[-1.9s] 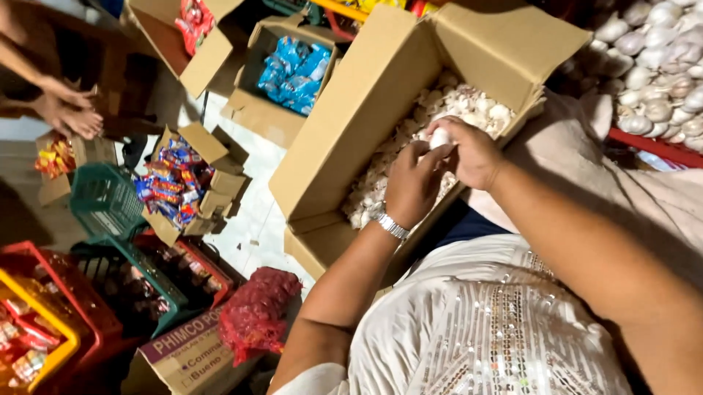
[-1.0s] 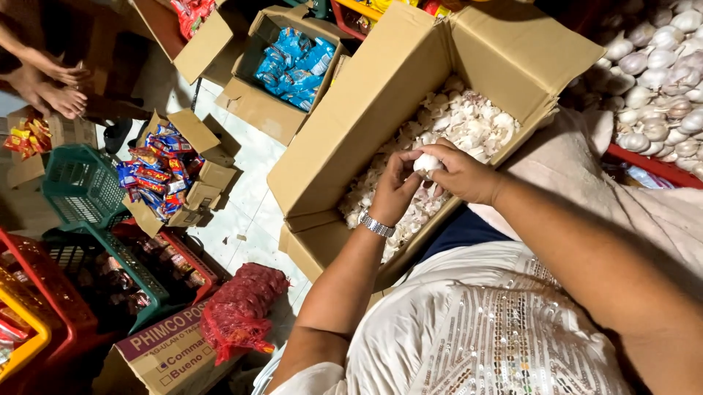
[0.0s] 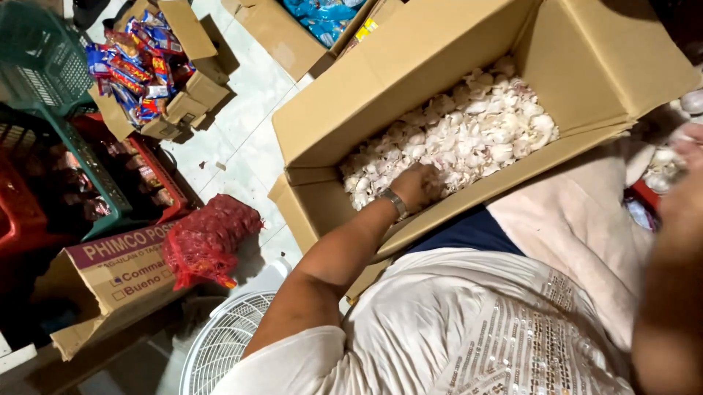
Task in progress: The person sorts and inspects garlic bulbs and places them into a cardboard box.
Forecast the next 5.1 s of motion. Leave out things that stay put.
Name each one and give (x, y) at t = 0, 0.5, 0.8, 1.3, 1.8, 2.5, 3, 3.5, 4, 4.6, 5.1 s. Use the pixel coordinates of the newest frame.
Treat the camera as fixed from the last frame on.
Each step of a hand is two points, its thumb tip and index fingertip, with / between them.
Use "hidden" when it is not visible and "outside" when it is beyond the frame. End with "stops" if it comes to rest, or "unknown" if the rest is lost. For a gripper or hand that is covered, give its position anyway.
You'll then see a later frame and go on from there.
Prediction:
white garlic bulb: hidden hidden hidden (457, 150) (508, 151) (497, 145) (482, 147) (473, 151) (468, 154) (475, 153) (483, 154)
left hand: (439, 184)/(438, 176) (413, 157)/(417, 141) (429, 177)/(440, 156) (454, 166)/(458, 123) (476, 170)/(495, 139) (475, 178)/(494, 147) (469, 162)/(472, 132) (461, 159)/(461, 131) (466, 164)/(469, 137) (448, 164)/(466, 141) (483, 179)/(495, 160)
right hand: (696, 151)/(700, 138) (500, 136)/(504, 124) (501, 139)/(505, 133) (462, 146)/(455, 153) (505, 130)/(496, 130) (498, 130)/(488, 123) (486, 140)/(477, 137) (480, 150)/(470, 135) (465, 170)/(460, 141) (473, 167)/(474, 139) (477, 174)/(463, 146)

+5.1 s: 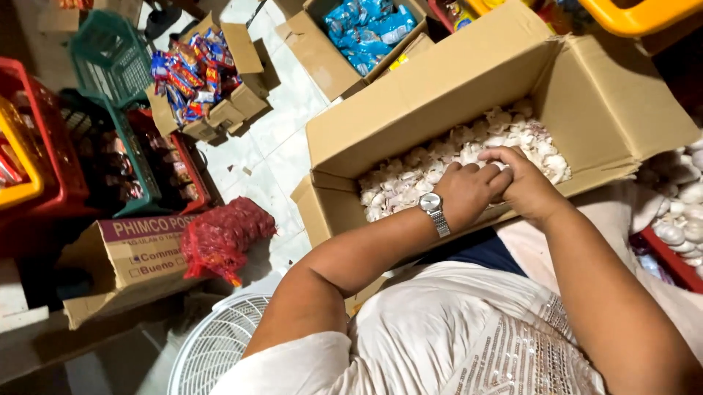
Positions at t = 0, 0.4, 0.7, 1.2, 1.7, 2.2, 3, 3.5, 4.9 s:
left hand: (496, 191)/(508, 173) (497, 191)/(498, 180) (498, 195)/(500, 179) (497, 190)/(499, 180) (499, 190)/(503, 183) (506, 192)/(510, 183) (505, 192)/(508, 175) (500, 178)/(500, 147) (474, 163)/(476, 155)
right hand: (490, 187)/(480, 160) (487, 188)/(477, 165) (486, 185)/(478, 166) (485, 185)/(477, 166) (485, 189)/(479, 165) (486, 187)/(484, 164) (491, 183)/(485, 152) (507, 146)/(499, 150) (503, 166)/(511, 138)

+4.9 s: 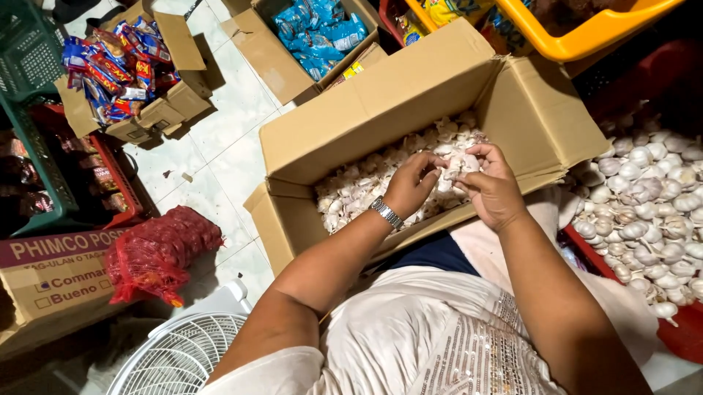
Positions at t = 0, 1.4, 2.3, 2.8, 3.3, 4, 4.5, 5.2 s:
white garlic bulb: (461, 168) (460, 171) (457, 168) (452, 169) stops
left hand: (436, 172)/(438, 164) (428, 177)/(424, 173) (445, 167)/(445, 160) (428, 174)/(429, 160) (438, 173)/(445, 164) (434, 183)/(441, 163) (434, 176)/(436, 175) (431, 186)/(434, 168)
right hand: (463, 176)/(471, 150) (467, 181)/(461, 157) (460, 174)/(460, 156) (464, 170)/(460, 154) (456, 177)/(447, 160) (444, 190)/(437, 168) (451, 188)/(443, 175) (457, 178)/(451, 160)

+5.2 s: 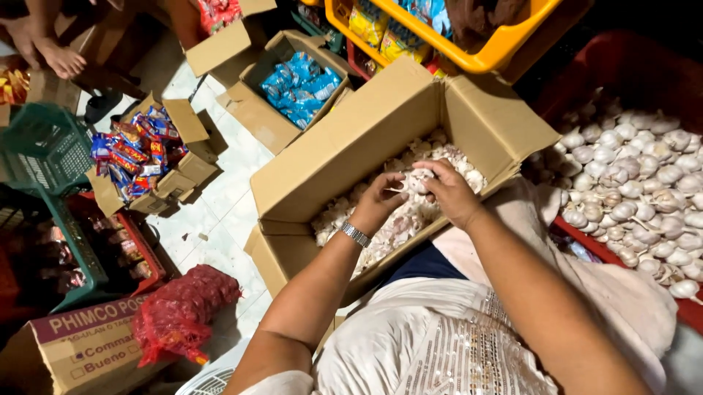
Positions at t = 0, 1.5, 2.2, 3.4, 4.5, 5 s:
left hand: (405, 196)/(403, 179) (414, 194)/(412, 176) (407, 195)/(403, 191) (415, 192)/(413, 175) (421, 194)/(418, 169) (413, 195)/(414, 174)
right hand: (424, 182)/(414, 168) (417, 192)/(413, 171) (414, 204)/(413, 182) (435, 177)/(432, 166) (428, 184)/(424, 168) (430, 179)/(425, 179)

